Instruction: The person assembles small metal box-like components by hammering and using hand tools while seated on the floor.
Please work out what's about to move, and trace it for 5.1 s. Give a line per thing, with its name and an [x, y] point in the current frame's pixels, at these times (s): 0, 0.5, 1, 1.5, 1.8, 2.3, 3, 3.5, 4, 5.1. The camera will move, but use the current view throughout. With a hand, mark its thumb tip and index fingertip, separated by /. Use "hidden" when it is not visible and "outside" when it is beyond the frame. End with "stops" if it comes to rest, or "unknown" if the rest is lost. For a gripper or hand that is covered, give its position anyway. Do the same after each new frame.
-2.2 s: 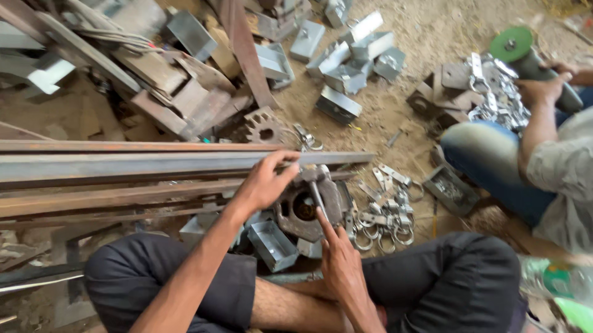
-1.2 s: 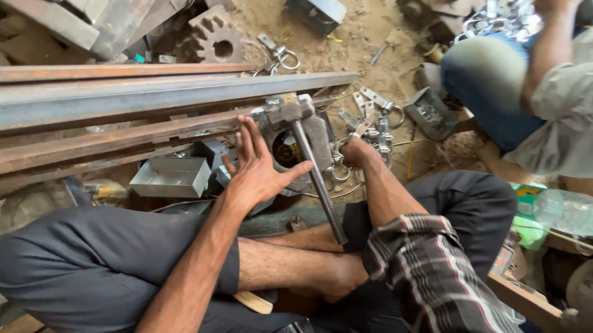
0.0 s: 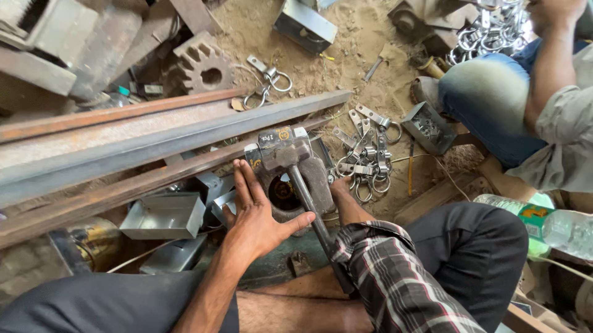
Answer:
perforated metal strap with ring: hidden [358, 161] [372, 197] [356, 197] [377, 173] [355, 156] hidden hidden hidden [378, 95]
left hand: [311, 221]/[235, 165] [309, 229]/[234, 171] [306, 220]/[302, 172] [258, 178]/[275, 176] [248, 180]/[259, 194] [312, 221]/[253, 155] [311, 213]/[257, 152] [303, 223]/[252, 159] [311, 216]/[259, 149] [306, 220]/[256, 155]
right hand: [318, 183]/[341, 173] [353, 167]/[363, 171] [407, 218]/[389, 222] [394, 216]/[375, 209] [389, 166]/[392, 169] [359, 165]/[357, 164] [315, 192]/[317, 192] [324, 175]/[327, 175] [327, 167]/[333, 167] [380, 98]/[394, 108]

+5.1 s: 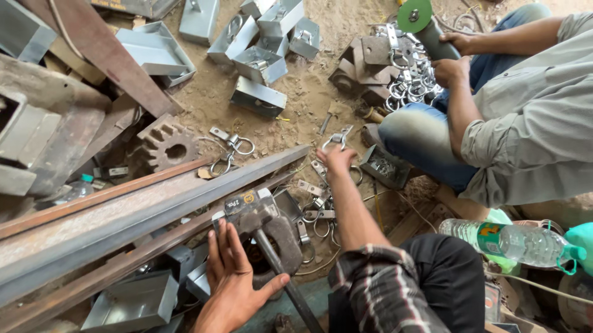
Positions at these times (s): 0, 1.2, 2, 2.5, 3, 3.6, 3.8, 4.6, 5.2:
perforated metal strap with ring: [337, 141] [320, 164] hidden hidden hidden [336, 217] [337, 244] [335, 260] [349, 235]
left hand: [286, 280]/[227, 222] [286, 271]/[229, 219] [291, 270]/[230, 217] [290, 270]/[228, 217] [291, 270]/[229, 214] [273, 253]/[234, 219] [273, 243]/[234, 211] [268, 246]/[236, 215] [266, 241]/[235, 213]
right hand: [339, 144]/[354, 149] [322, 160]/[318, 163] [295, 238]/[299, 244] [295, 234]/[300, 241] [295, 234]/[300, 242] [341, 212]/[341, 218] [352, 252]/[347, 253] [338, 257]/[333, 255] [361, 234]/[353, 235]

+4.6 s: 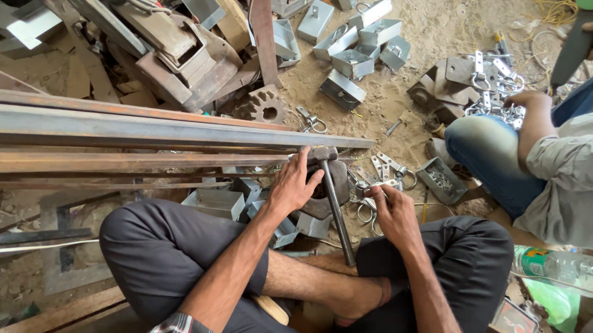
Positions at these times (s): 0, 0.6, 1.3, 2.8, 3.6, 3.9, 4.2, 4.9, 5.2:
perforated metal strap with ring: [371, 192] [387, 180] [369, 184] [352, 187] [392, 171] [358, 188] [383, 168] [367, 176] [367, 171]
left hand: [322, 173]/[306, 146] [321, 168]/[305, 144] [316, 162]/[298, 141] [303, 161]/[293, 147] stops
right hand: [374, 186]/[369, 192] [397, 179]/[389, 184] [400, 178]/[386, 193] [360, 194]/[374, 180] [388, 199]/[403, 176] [375, 214]/[385, 197] [382, 188]/[394, 181] [369, 203]/[382, 191] [370, 195]/[382, 188]

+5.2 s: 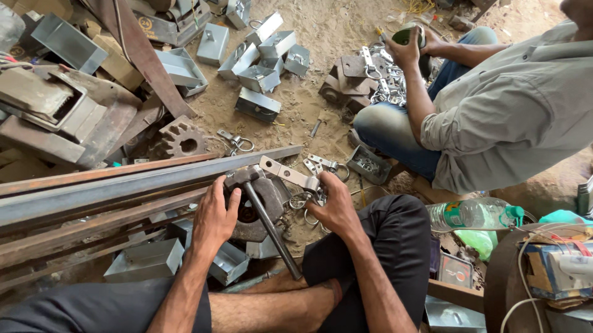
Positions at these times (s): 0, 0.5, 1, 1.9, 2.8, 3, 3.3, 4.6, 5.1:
perforated metal strap with ring: [298, 179] [292, 193] [288, 197] [290, 201] [286, 200] [293, 194] [302, 179] [294, 195] [330, 169]
right hand: [307, 201]/[316, 190] [308, 212]/[311, 190] [296, 210]/[296, 190] [298, 217]/[302, 196] [294, 204]/[308, 207] [304, 198]/[312, 200] [312, 187]/[314, 195] [306, 205]/[300, 196] [324, 182]/[325, 175]

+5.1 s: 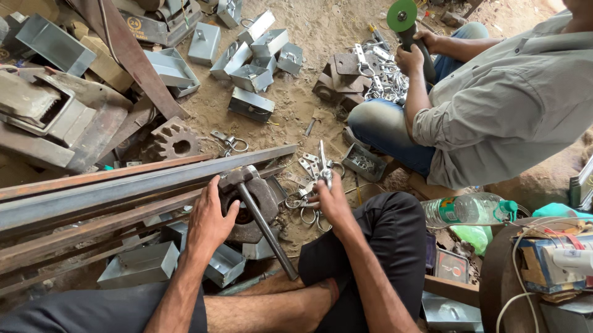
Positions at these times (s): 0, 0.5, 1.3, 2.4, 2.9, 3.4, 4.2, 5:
perforated metal strap with ring: [325, 169] [303, 180] [281, 203] [280, 200] [306, 174] [314, 167] [321, 151] [323, 152]
left hand: [237, 202]/[215, 175] [239, 203]/[216, 176] [237, 202]/[214, 174] [235, 204]/[213, 176] [237, 202]/[214, 175] [237, 203]/[215, 176] [235, 203]/[214, 177] [228, 207]/[219, 187]
right hand: [320, 182]/[320, 175] [310, 197]/[305, 182] [294, 215]/[285, 201] [299, 207]/[292, 195] [313, 193]/[308, 177] [320, 179]/[314, 170] [326, 173]/[328, 149] [328, 172]/[327, 151]

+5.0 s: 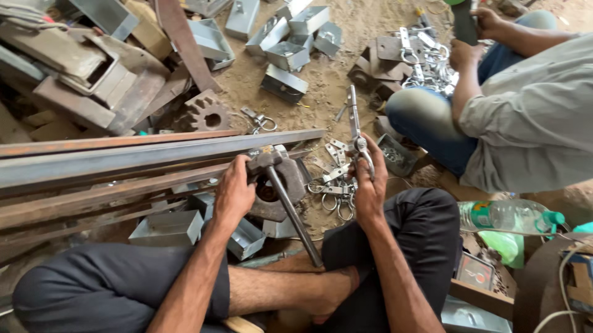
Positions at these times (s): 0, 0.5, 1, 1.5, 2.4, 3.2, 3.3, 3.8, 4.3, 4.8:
hammer with dark metal handle: [283, 196] [283, 196] [283, 196] [283, 196] [283, 196] [283, 196] [283, 196] [288, 186] [325, 162] [340, 159]
perforated metal strap with ring: [359, 137] [349, 137] [349, 158] [340, 174] [341, 169] [317, 150] [281, 175] [241, 155] [270, 172] [272, 174]
left hand: [253, 182]/[246, 161] [262, 182]/[252, 158] [264, 183]/[251, 156] [264, 182]/[253, 154] [266, 181]/[252, 153] [289, 176]/[295, 158] [271, 170]/[284, 154] [248, 185]/[237, 166] [273, 210]/[255, 174] [272, 213]/[252, 178]
right hand: [361, 158]/[362, 136] [362, 155]/[359, 140] [391, 150]/[366, 157] [376, 151]/[360, 161] [373, 156]/[365, 168] [338, 190]/[331, 186] [308, 208]/[301, 190] [298, 201]/[292, 211] [327, 184]/[325, 190] [331, 200]/[329, 187]

